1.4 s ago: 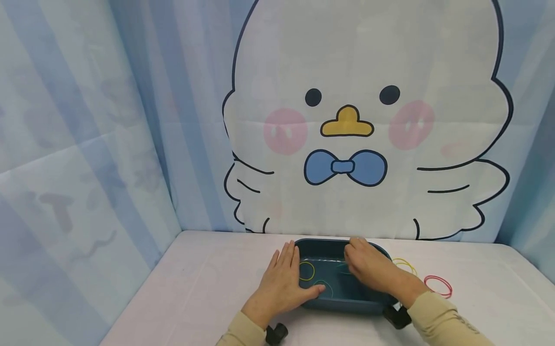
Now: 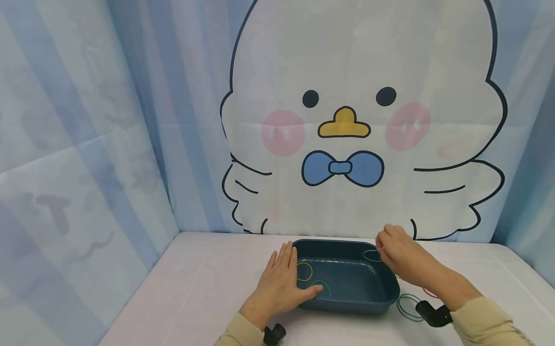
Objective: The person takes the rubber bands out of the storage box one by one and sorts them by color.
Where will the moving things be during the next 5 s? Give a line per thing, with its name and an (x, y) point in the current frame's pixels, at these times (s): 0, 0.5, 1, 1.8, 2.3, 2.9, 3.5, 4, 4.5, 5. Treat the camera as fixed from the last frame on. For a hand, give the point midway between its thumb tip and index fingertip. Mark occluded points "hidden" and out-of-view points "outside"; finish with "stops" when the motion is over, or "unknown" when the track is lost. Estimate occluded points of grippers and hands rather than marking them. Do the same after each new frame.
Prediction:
green rubber band: (373, 256) (392, 256) (404, 265) (408, 294) (408, 299) (411, 300) (411, 300) (411, 300) hidden hidden
right hand: (380, 249) (400, 250) (412, 259) (415, 289) (416, 302) (418, 290) (411, 273) (394, 266) (375, 264) (353, 267)

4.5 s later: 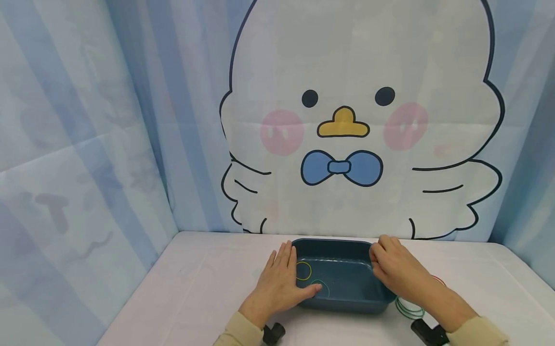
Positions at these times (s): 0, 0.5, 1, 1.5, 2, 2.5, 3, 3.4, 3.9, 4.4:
green rubber band: (319, 289) (319, 289) (319, 289) (319, 289) (319, 289) (319, 289) (319, 288) (318, 288) (322, 286) (332, 278)
right hand: (374, 263) (352, 266) (338, 270) (330, 271) (326, 272) (323, 273) (322, 273) (323, 273) (327, 267) (334, 262)

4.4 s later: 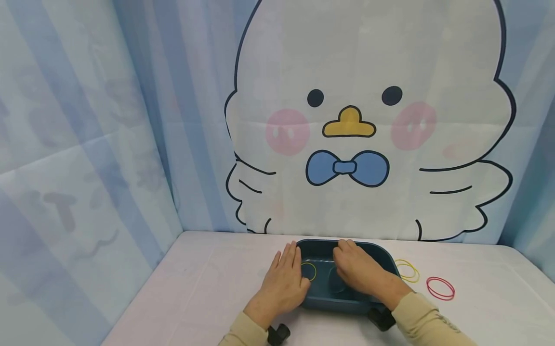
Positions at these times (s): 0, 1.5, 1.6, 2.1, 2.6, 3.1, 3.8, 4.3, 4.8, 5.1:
green rubber band: (337, 280) (367, 267) (370, 266) (385, 264) (405, 268) (416, 280) (417, 301) (417, 304) stops
right hand: (339, 263) (369, 252) (371, 251) (389, 249) (408, 253) (418, 265) (422, 287) (421, 290) (422, 285) (420, 276)

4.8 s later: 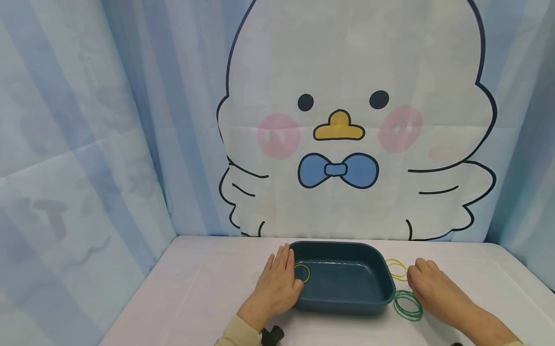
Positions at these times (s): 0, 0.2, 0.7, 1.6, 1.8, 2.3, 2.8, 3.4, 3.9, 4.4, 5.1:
right hand: (411, 283) (410, 274) (389, 261) (360, 259) (353, 259) (338, 260) (322, 264) (312, 268) (309, 270) (309, 270) (313, 268)

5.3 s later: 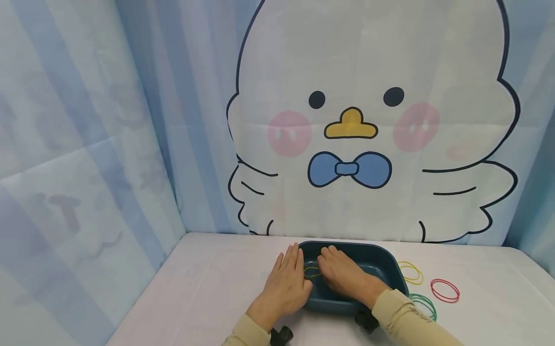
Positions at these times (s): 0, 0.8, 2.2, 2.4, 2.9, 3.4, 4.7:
yellow rubber band: (313, 272) (330, 270) (356, 256) (364, 255) (381, 250) (391, 248) (404, 263)
right hand: (324, 266) (334, 262) (363, 250) (369, 249) (388, 245) (401, 243) (410, 256)

